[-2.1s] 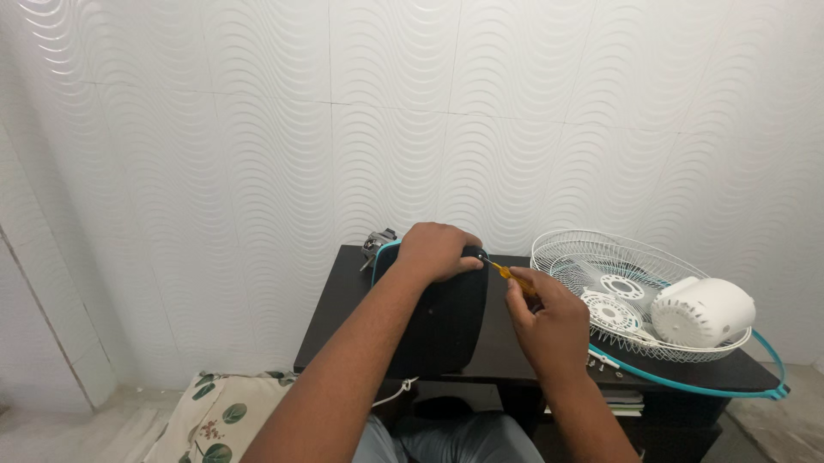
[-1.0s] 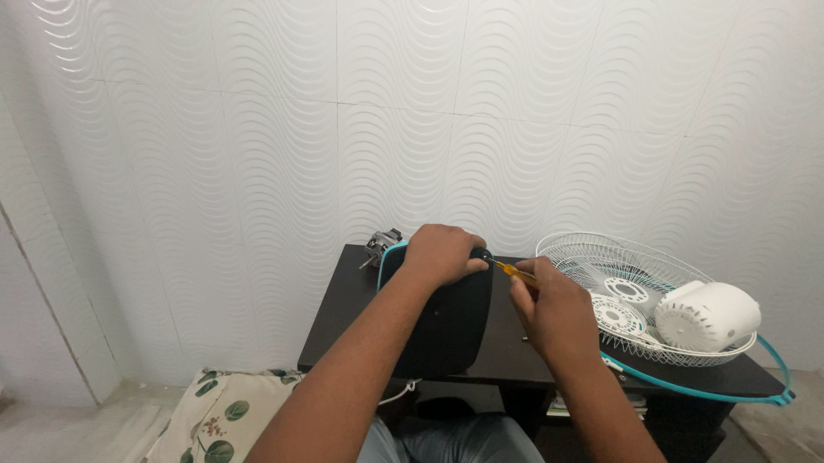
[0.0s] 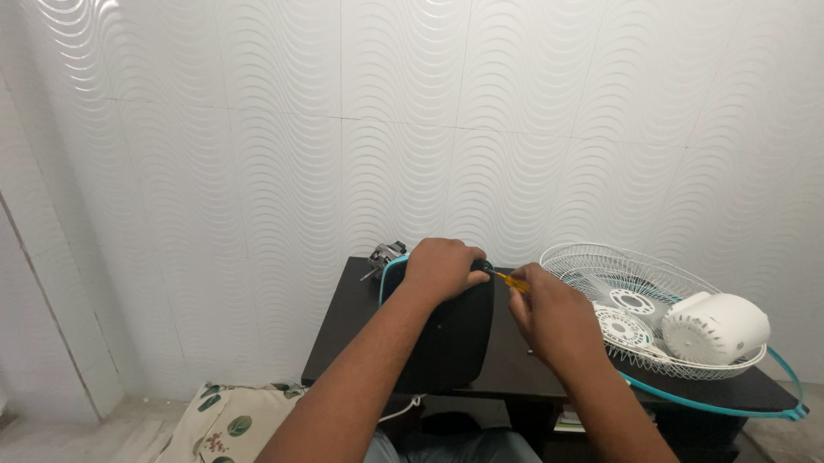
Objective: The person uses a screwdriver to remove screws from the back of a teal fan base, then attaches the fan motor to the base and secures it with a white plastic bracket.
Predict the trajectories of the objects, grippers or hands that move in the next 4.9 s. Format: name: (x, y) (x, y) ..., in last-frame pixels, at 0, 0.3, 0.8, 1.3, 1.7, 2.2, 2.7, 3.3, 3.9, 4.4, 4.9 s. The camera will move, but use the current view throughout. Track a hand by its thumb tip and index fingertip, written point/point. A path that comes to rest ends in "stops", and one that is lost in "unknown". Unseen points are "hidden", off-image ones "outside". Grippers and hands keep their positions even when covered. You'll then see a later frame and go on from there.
right hand: (510, 291)/(519, 277) (513, 273)/(522, 278) (500, 270)/(520, 281) (505, 288)/(515, 280) (513, 278)/(521, 284) (507, 300)/(521, 296) (500, 297)/(519, 290) (499, 288)/(512, 276) (499, 290)/(517, 282) (505, 283)/(513, 286) (502, 279)/(514, 284)

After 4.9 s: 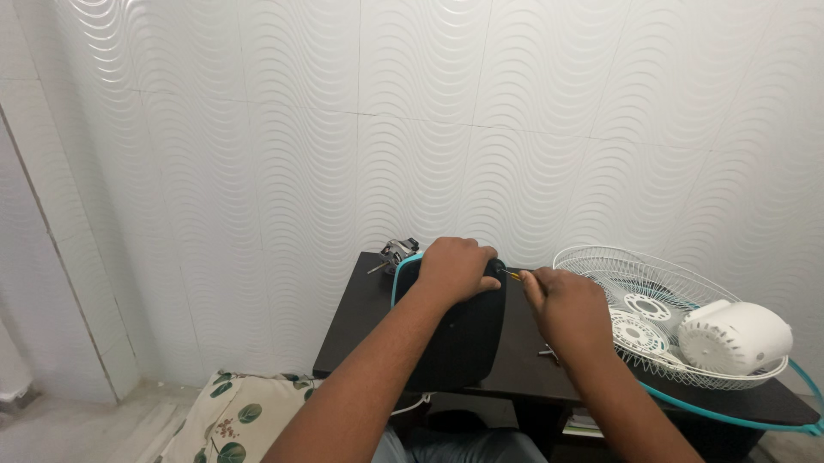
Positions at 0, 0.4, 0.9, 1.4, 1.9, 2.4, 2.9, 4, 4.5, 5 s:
black and teal fan base: (455, 324) (455, 323) (455, 323) (453, 323) (455, 321) (454, 322) (452, 320) (450, 315) (473, 308) (454, 307)
yellow-handled screwdriver: (518, 275) (520, 281) (519, 277) (518, 281) (523, 277) (516, 273) (511, 274) (511, 271) (520, 343) (504, 346)
left hand: (497, 287)/(485, 261) (497, 287)/(490, 256) (496, 286)/(487, 256) (494, 287)/(482, 260) (496, 284)/(487, 253) (493, 285)/(481, 258) (491, 283)/(478, 257) (492, 279)/(481, 252) (518, 279)/(520, 235) (450, 302)/(410, 273)
right hand: (521, 277)/(532, 283) (518, 288)/(529, 278) (518, 284)/(532, 284) (514, 287)/(527, 277) (513, 282)/(526, 276) (517, 277)/(519, 276) (509, 280)/(515, 273) (512, 274)/(511, 275) (501, 337)/(505, 337) (479, 341)/(483, 349)

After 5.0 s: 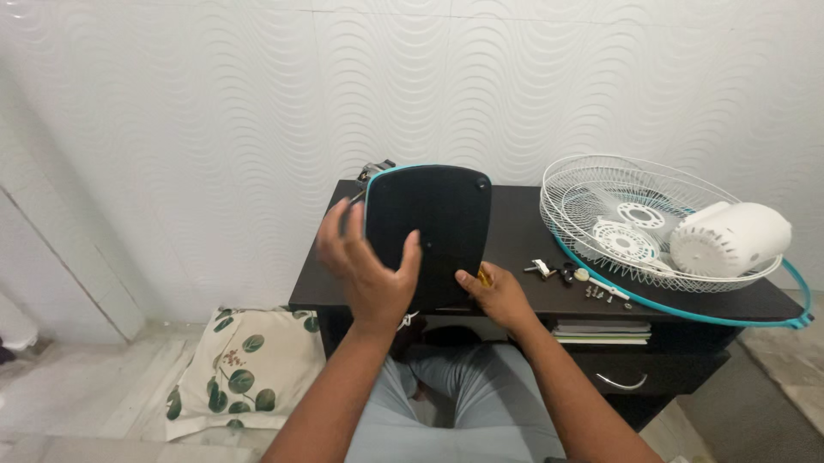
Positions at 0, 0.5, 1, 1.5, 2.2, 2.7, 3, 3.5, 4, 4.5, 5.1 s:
black and teal fan base: (429, 240) (421, 247) (420, 246) (420, 243) (420, 240) (420, 243) (420, 242) (434, 233) (395, 212) stops
yellow-handled screwdriver: (484, 275) (483, 280) (569, 270) (557, 271) (550, 261) (560, 253) (550, 260) (535, 272) (539, 275) (541, 276) (535, 272)
small black rubber foot: hidden hidden hidden hidden hidden (535, 261) (524, 271) (513, 281) stops
left hand: (413, 235)/(360, 206) (403, 298)/(381, 267) (401, 295)/(375, 261) (401, 293)/(378, 255) (403, 291)/(376, 258) (403, 293)/(377, 257) (400, 295)/(372, 267) (402, 276)/(389, 261) (381, 256)/(375, 245) stops
right hand: (457, 273)/(463, 281) (456, 278)/(478, 264) (568, 279)/(576, 266) (554, 285)/(564, 275) (560, 273)/(565, 265) (545, 259)/(536, 255) (534, 264)/(524, 268) (517, 278)/(511, 275) (519, 283)/(514, 276) (520, 281)/(516, 273) (522, 276)/(514, 272)

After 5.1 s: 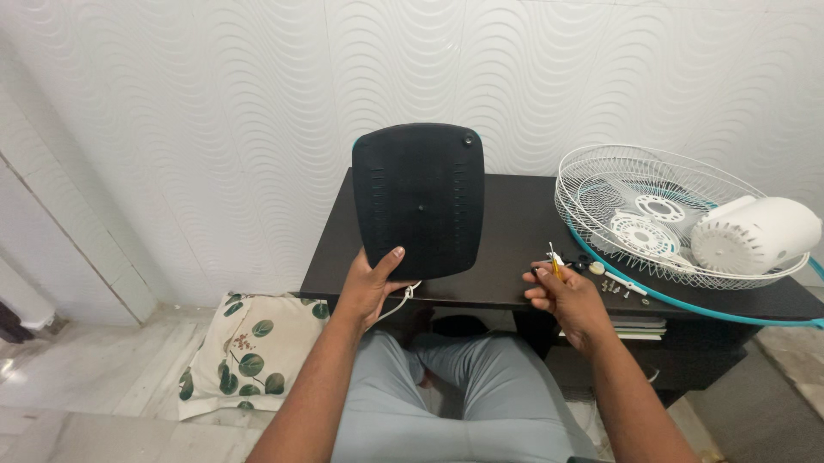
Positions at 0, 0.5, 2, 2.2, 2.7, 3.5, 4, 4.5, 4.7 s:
black and teal fan base: (418, 202) (452, 218) stops
yellow-handled screwdriver: (556, 268) (556, 268) (524, 315) (526, 316) (520, 322) (515, 320) (511, 321) stops
small black rubber foot: (534, 271) (535, 275) (494, 313) (494, 313) (490, 311) (487, 311) (484, 311) stops
left hand: (401, 246)/(394, 236) (419, 258)/(406, 247) (489, 317)/(499, 305) (488, 316)/(497, 305) (485, 316)/(492, 305) (483, 317)/(489, 305) stops
right hand: (543, 271)/(534, 267) (542, 270)/(534, 273) (503, 314)/(495, 312) (506, 311)/(497, 308) (500, 312)/(495, 311) (497, 314)/(494, 319) (493, 318)/(490, 323) stops

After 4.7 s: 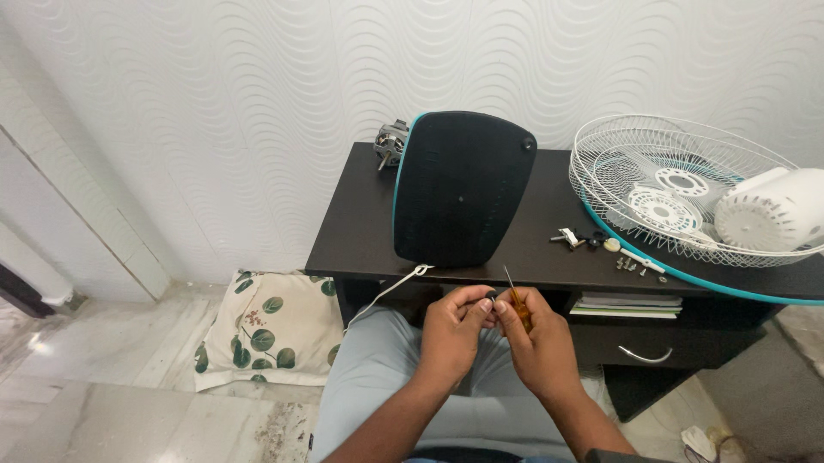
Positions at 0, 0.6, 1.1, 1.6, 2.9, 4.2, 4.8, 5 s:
black and teal fan base: (462, 190) (462, 190) (462, 190) (462, 190) (462, 190) (439, 179) (449, 182) (450, 184)
yellow-handled screwdriver: (518, 304) (511, 306) (515, 305) (510, 294) (514, 284) (513, 241) stops
small black rubber foot: (491, 297) (489, 298) (495, 301) (501, 303) hidden (504, 248) stops
left hand: (491, 302)/(495, 290) (488, 304)/(493, 293) (491, 308)/(495, 295) (492, 309)/(500, 299) (453, 266)/(431, 253) (415, 215)/(405, 214) (423, 217)/(409, 220) (424, 219)/(412, 222)
right hand: (499, 304)/(498, 308) (495, 304)/(506, 300) (500, 304)/(499, 307) (510, 305)/(502, 314) (507, 291)/(502, 292) (506, 251)/(500, 248) (499, 252)/(500, 251) (499, 252)/(502, 251)

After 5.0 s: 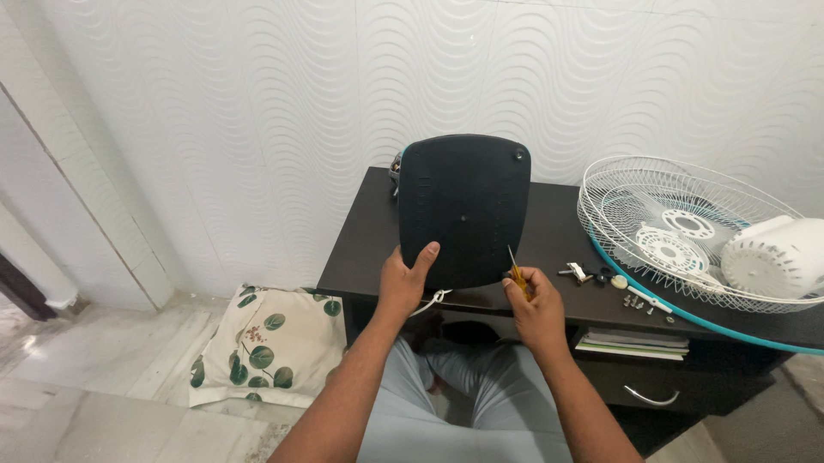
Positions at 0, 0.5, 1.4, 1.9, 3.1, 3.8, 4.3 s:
black and teal fan base: (463, 212) (464, 212) (448, 219) (486, 199) (498, 196) (511, 206) (517, 209)
left hand: (436, 245)/(422, 246) (436, 245)/(427, 247) (487, 293)/(477, 307) (484, 296)/(469, 286) (480, 272)/(478, 260) (487, 273)/(488, 260) (496, 270)/(491, 274)
right hand: (507, 280)/(510, 280) (504, 277)/(504, 264) (509, 280)/(508, 263) (510, 277)/(509, 262) (487, 272)/(499, 273) (493, 280)/(505, 287) (496, 282)/(514, 291)

